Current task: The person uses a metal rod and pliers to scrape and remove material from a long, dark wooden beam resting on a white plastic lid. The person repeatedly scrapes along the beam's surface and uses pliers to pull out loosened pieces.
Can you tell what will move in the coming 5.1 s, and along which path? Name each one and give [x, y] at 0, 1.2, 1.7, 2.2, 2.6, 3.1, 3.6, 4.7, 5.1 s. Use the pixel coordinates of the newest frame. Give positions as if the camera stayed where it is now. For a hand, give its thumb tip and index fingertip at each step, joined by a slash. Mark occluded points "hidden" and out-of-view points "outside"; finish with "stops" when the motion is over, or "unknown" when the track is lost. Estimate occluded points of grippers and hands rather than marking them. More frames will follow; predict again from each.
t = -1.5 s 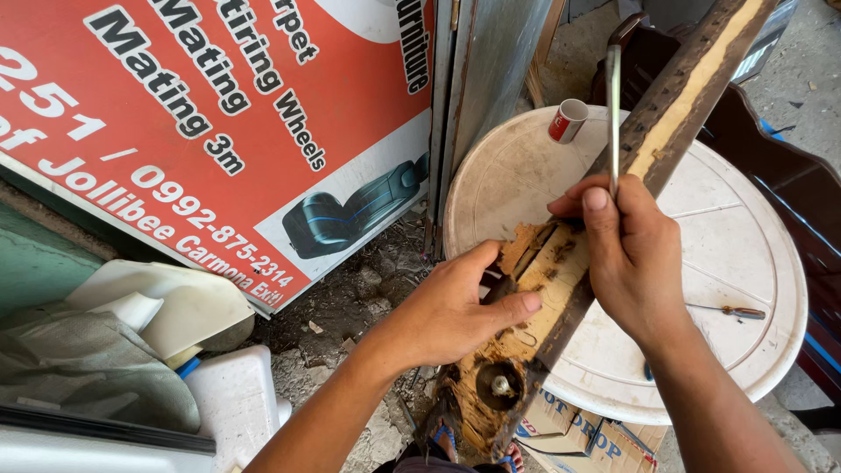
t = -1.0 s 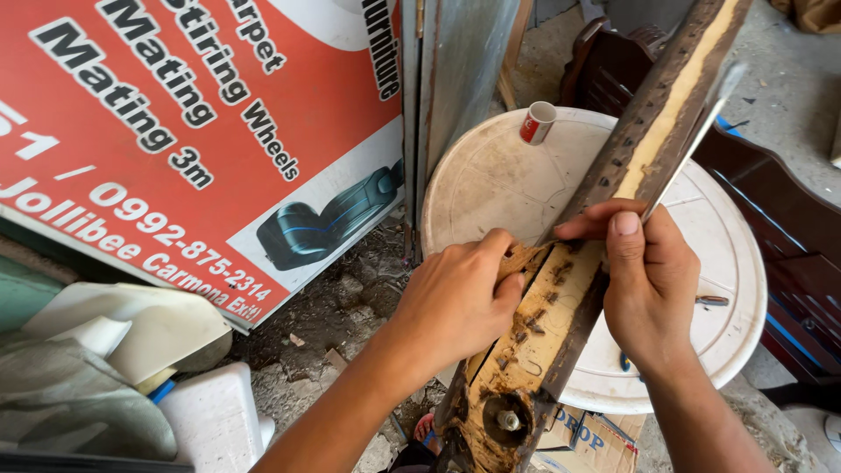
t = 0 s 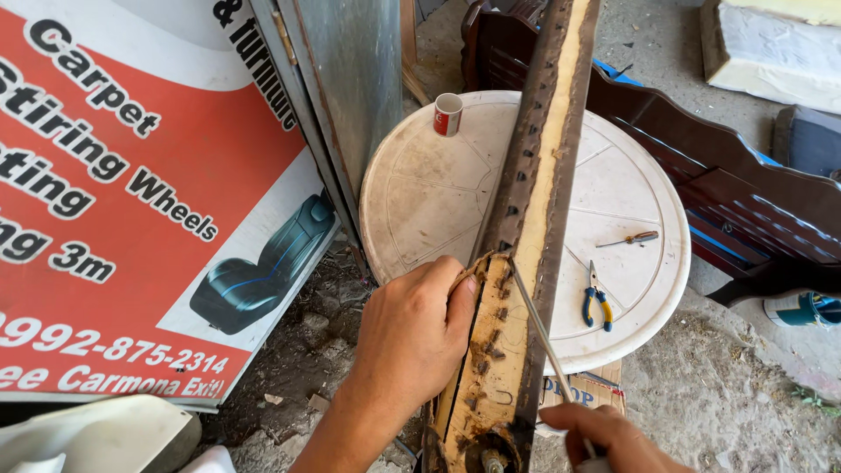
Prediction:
long dark upholstered wooden beam: [536, 191] [517, 186] [509, 193] [514, 189] [523, 198] [534, 205] [524, 209] stops
flat-tipped metal rod: [549, 357] [481, 339] [460, 352] [442, 354] [446, 372] [469, 372] [455, 379] [442, 380] [441, 384]
left hand: [473, 277]/[455, 295] [452, 279]/[444, 270] [445, 445]/[444, 425] [425, 428]/[416, 394] [421, 428]/[424, 394] [454, 438]/[457, 414] [451, 432]/[453, 419] [410, 441]/[411, 430] [423, 445]/[429, 412]
right hand: [543, 453]/[533, 411] [457, 422]/[449, 390] [455, 400]/[461, 381] [516, 169]/[518, 139] [460, 158]/[467, 161] [472, 171]/[480, 170] [465, 176]/[473, 180] [465, 167]/[474, 175] [457, 171]/[467, 172]

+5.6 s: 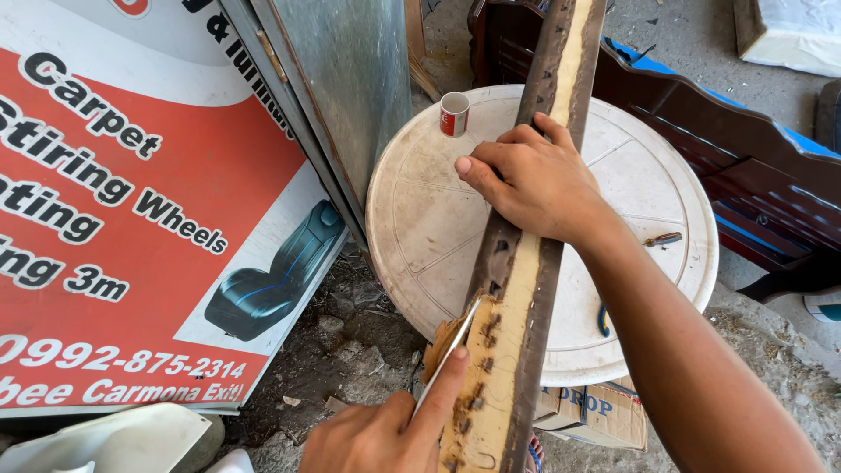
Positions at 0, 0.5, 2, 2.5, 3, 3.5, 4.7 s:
flat-tipped metal rod: [444, 365] [438, 322] [462, 328] [468, 330] [461, 307] [459, 316] [428, 292]
left hand: [429, 421]/[450, 354] [417, 338]/[410, 328] [456, 368]/[456, 321] [445, 374]/[453, 326] [455, 331]/[466, 292] [451, 349]/[461, 310] [434, 295]/[435, 286]
right hand: [464, 167]/[475, 176] [469, 159]/[482, 177] [485, 150]/[485, 177] [489, 147]/[478, 174] [487, 146]/[480, 173] [487, 152]/[481, 173] [461, 157]/[467, 176]

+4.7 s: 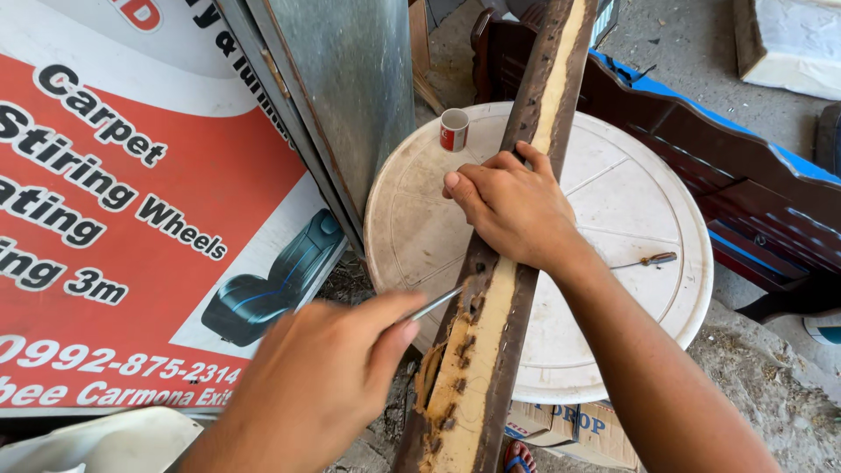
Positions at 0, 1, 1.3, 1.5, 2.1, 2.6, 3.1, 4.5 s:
long dark upholstered wooden beam: [515, 221] [520, 225] [523, 231] [524, 232] [526, 229] [526, 229] [532, 227] [535, 215]
flat-tipped metal rod: [414, 317] [441, 345] [454, 345] [457, 345] [430, 346] [445, 342] [449, 346] [477, 291]
left hand: [419, 320]/[422, 310] [416, 406]/[422, 347] [437, 392]/[444, 335] [443, 392]/[451, 337] [434, 361]/[440, 325] [413, 391]/[426, 349] [434, 373]/[447, 344] [450, 312]/[456, 301]
right hand: [452, 183]/[459, 199] [459, 177]/[464, 198] [463, 177]/[461, 197] [466, 179]/[465, 198] [464, 183]/[473, 202] [465, 182]/[476, 203] [468, 178]/[470, 198] [489, 160]/[465, 191]

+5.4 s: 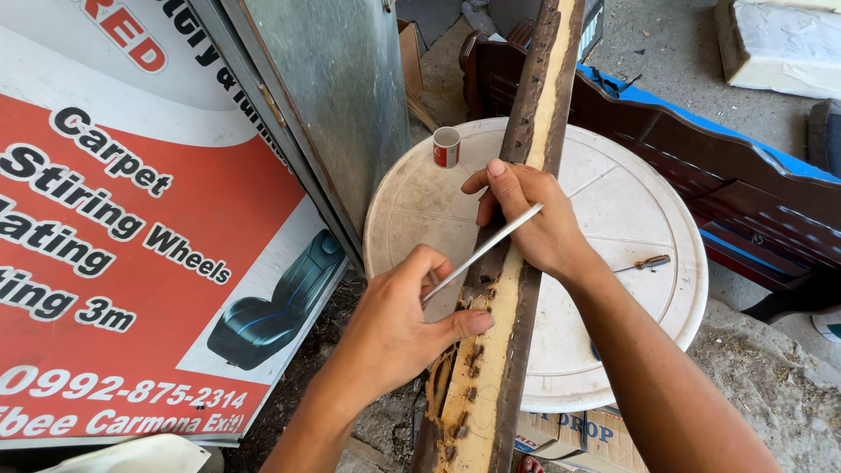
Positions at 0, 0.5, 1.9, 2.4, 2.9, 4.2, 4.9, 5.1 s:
flat-tipped metal rod: [478, 255] [488, 230] [508, 278] [536, 294] [486, 262] [410, 274] [464, 360] [464, 359]
left hand: [492, 319]/[448, 285] [477, 268]/[475, 267] [505, 320]/[463, 332] [501, 324]/[479, 335] [487, 314]/[471, 348] [396, 310]/[413, 310] [438, 421]/[456, 375] [448, 419]/[459, 374]
right hand: [494, 165]/[473, 199] [503, 165]/[476, 196] [518, 159]/[490, 190] [517, 160]/[491, 190] [515, 157]/[488, 188] [511, 158]/[487, 187] stops

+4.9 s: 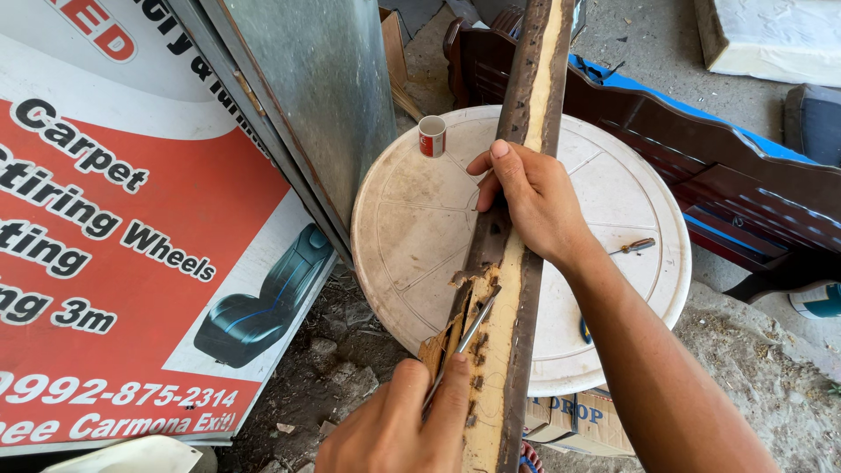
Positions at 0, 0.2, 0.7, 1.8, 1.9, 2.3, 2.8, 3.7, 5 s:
long dark upholstered wooden beam: [516, 213] [517, 211] [517, 210] [529, 181] [520, 172] [529, 171] [523, 179] [504, 183] [486, 197]
flat-tipped metal rod: [461, 349] [462, 348] [460, 344] [490, 145] [481, 144] [480, 151] [485, 152] [457, 150] [392, 199]
blue and yellow needle-nose pliers: [585, 326] [585, 326] [585, 326] [583, 296] [579, 293] [576, 303] [647, 211] [503, 250] [481, 202]
left hand: [438, 411]/[454, 365] [448, 408]/[458, 363] [440, 402]/[455, 347] [519, 205]/[489, 205] [511, 205]/[483, 207] [506, 209]/[478, 213] [513, 209]/[484, 209] [488, 208]/[460, 213] [422, 123]/[414, 157]
right hand: [499, 144]/[475, 177] [499, 144]/[475, 175] [500, 144]/[475, 175] [573, 312]/[594, 300] [562, 316]/[591, 302] [562, 316]/[594, 306] [647, 255]/[627, 219] [556, 213]/[484, 218] [501, 164]/[436, 156]

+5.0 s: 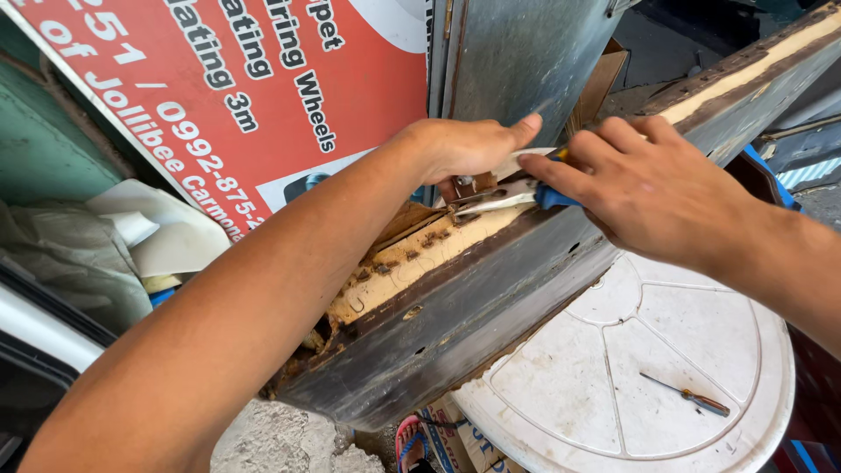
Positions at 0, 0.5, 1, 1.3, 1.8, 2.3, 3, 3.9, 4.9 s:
long dark upholstered wooden beam: [559, 230] [572, 235] [565, 219] [570, 200] [550, 206] [580, 217] [661, 235] [610, 341] [640, 294]
flat-tipped metal rod: [470, 179] [489, 124] [440, 180] [464, 209] [431, 187] [348, 193] [424, 245] [413, 428] [594, 148]
blue and yellow needle-nose pliers: [528, 193] [530, 195] [517, 245] [529, 259] [580, 334] [547, 395] [699, 458] stops
left hand: [537, 119]/[516, 157] [480, 253]/[417, 212] [481, 309]/[389, 243] [483, 330]/[406, 285] [444, 316]/[361, 250] [393, 326]/[292, 234] [482, 372]/[377, 343] outside outside/[349, 421]
right hand: [589, 199]/[529, 154] [559, 170]/[508, 149] [553, 260]/[526, 209] [565, 305]/[557, 221] [561, 364]/[567, 331] [543, 414]/[551, 372] [777, 108]/[775, 64] [698, 182]/[678, 151] [602, 87]/[611, 36]

